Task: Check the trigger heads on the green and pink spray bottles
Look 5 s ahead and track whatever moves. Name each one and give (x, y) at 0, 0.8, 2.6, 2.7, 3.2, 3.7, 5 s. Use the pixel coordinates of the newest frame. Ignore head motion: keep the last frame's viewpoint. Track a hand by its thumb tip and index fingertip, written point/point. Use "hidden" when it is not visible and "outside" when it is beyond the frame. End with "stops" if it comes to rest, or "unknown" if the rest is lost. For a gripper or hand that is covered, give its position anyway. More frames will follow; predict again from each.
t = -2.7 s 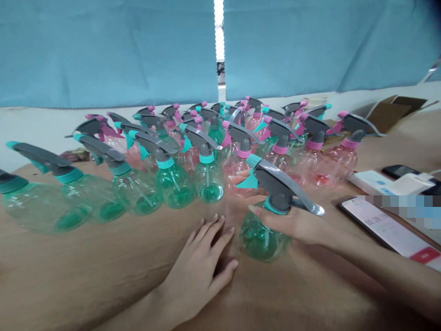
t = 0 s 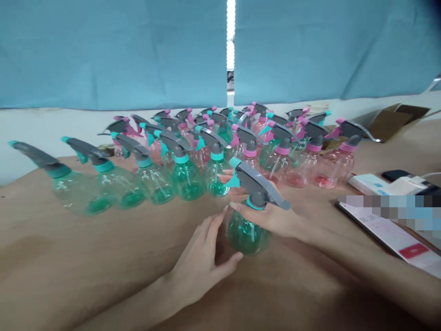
green spray bottle with grey trigger head: (250, 219) (66, 287) (32, 203) stops
green spray bottle with grey trigger head: (74, 186) (74, 186) (59, 254) (77, 261) (213, 244) (253, 226) (262, 219)
left hand: (233, 251)/(229, 213) (80, 305)/(64, 264) (54, 287)/(41, 253) (94, 295)/(71, 250) (230, 283)/(208, 222) (266, 270)/(250, 209) (236, 247)/(233, 213)
right hand: (232, 205)/(225, 176) outside outside (20, 243)/(19, 208) (214, 273)/(193, 205) (235, 209)/(231, 192) (243, 194)/(238, 186)

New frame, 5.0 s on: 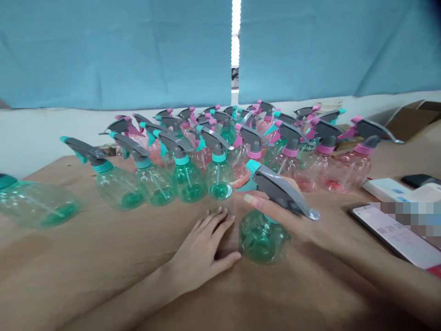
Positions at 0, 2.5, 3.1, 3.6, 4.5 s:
right hand: (246, 202)/(240, 191) (252, 207)/(236, 178) (250, 210)/(239, 201) (259, 213)/(252, 197) unknown

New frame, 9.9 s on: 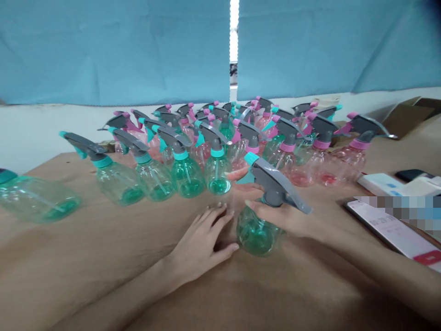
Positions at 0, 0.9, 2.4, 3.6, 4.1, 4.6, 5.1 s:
green spray bottle with grey trigger head: (261, 219) (86, 269) (79, 185) stops
green spray bottle with grey trigger head: (115, 177) (115, 177) (106, 212) (257, 223) stops
left hand: (235, 247)/(234, 214) (103, 282)/(87, 250) (64, 225)/(51, 206) (273, 261)/(250, 208) (235, 261)/(230, 212) (232, 253)/(228, 215) (232, 251)/(230, 215)
right hand: (246, 201)/(230, 184) outside/(13, 260) (60, 188)/(86, 175) (242, 206)/(241, 189) (232, 199)/(232, 196) (235, 201)/(226, 199) (236, 205)/(221, 184)

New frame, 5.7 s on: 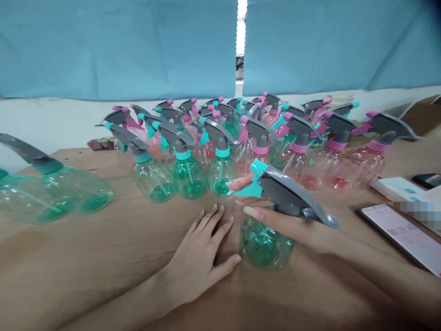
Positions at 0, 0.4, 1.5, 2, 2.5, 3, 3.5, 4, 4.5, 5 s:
right hand: (247, 212)/(231, 187) (250, 214)/(230, 178) (244, 203)/(235, 183) unknown

